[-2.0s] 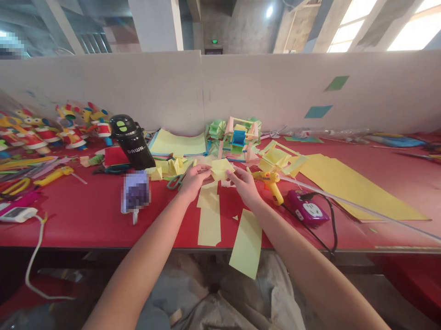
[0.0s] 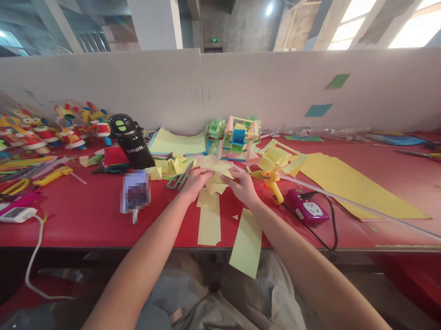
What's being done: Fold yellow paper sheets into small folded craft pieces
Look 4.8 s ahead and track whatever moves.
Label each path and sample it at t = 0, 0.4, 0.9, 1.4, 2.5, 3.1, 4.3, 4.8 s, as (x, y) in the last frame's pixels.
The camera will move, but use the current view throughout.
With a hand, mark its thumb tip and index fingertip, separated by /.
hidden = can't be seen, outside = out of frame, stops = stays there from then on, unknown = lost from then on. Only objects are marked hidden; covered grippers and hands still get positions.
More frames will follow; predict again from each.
right hand: (221, 175)/(228, 184) (222, 176)/(227, 184) (222, 177)/(228, 185) (228, 179)/(223, 179) (226, 173)/(226, 171) (223, 175)/(223, 172) (219, 178)/(218, 180) (224, 172)/(229, 181)

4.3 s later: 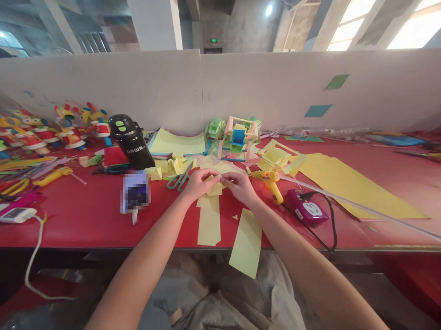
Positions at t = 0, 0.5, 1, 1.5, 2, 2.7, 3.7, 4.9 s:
small folded yellow paper: (218, 178) (217, 172) (221, 175) (221, 174) (222, 175) (222, 175) (222, 173) (221, 167)
left hand: (221, 177)/(220, 177) (213, 169)/(211, 169) (220, 178)/(219, 172) (221, 176)/(221, 172) (219, 174)/(221, 172) (224, 183)/(221, 169) (221, 175)/(219, 171) (214, 168)/(213, 164)
right hand: (219, 178)/(218, 180) (224, 172)/(229, 181) (225, 174)/(226, 180) (224, 174)/(225, 176) (225, 172)/(228, 179) (224, 175)/(221, 173) (223, 176)/(219, 175) (227, 168)/(226, 173)

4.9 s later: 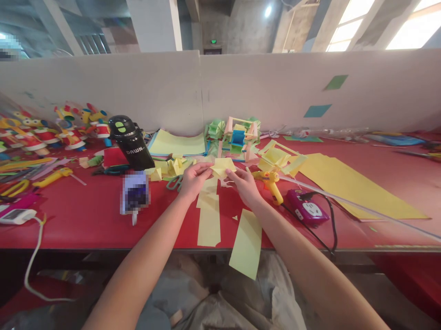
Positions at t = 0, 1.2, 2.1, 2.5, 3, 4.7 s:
left hand: (214, 168)/(213, 165) (217, 171)/(214, 167) (219, 175)/(214, 166) (219, 176)/(215, 170) (217, 173)/(213, 171) (217, 180)/(219, 170)
right hand: (226, 169)/(226, 173) (219, 177)/(221, 185) (224, 174)/(225, 179) (222, 174)/(223, 179) (225, 171)/(224, 178) (224, 174)/(220, 178)

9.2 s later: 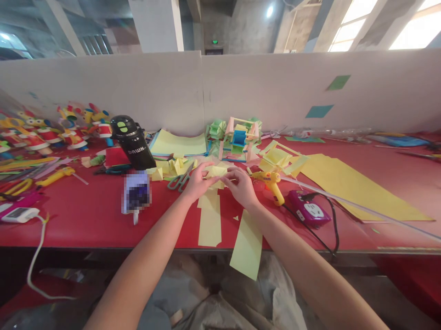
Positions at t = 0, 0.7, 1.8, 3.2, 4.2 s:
small folded yellow paper: (217, 172) (218, 174) (219, 179) (219, 182) (217, 184)
left hand: (221, 177)/(214, 164) (221, 177)/(217, 172) (218, 173)/(214, 171) (219, 176)/(217, 176) (217, 176)/(217, 181)

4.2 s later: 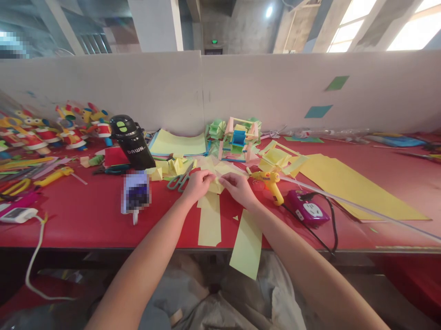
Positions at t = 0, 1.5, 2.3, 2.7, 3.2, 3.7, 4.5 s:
left hand: (216, 176)/(216, 181) (222, 175)/(223, 178) (218, 185)/(223, 172) (220, 178)/(225, 174) (222, 179)/(219, 179) stops
right hand: (219, 179)/(220, 182) (222, 174)/(227, 186) (222, 181)/(224, 188) (224, 179)/(230, 186) (222, 179)/(221, 182) stops

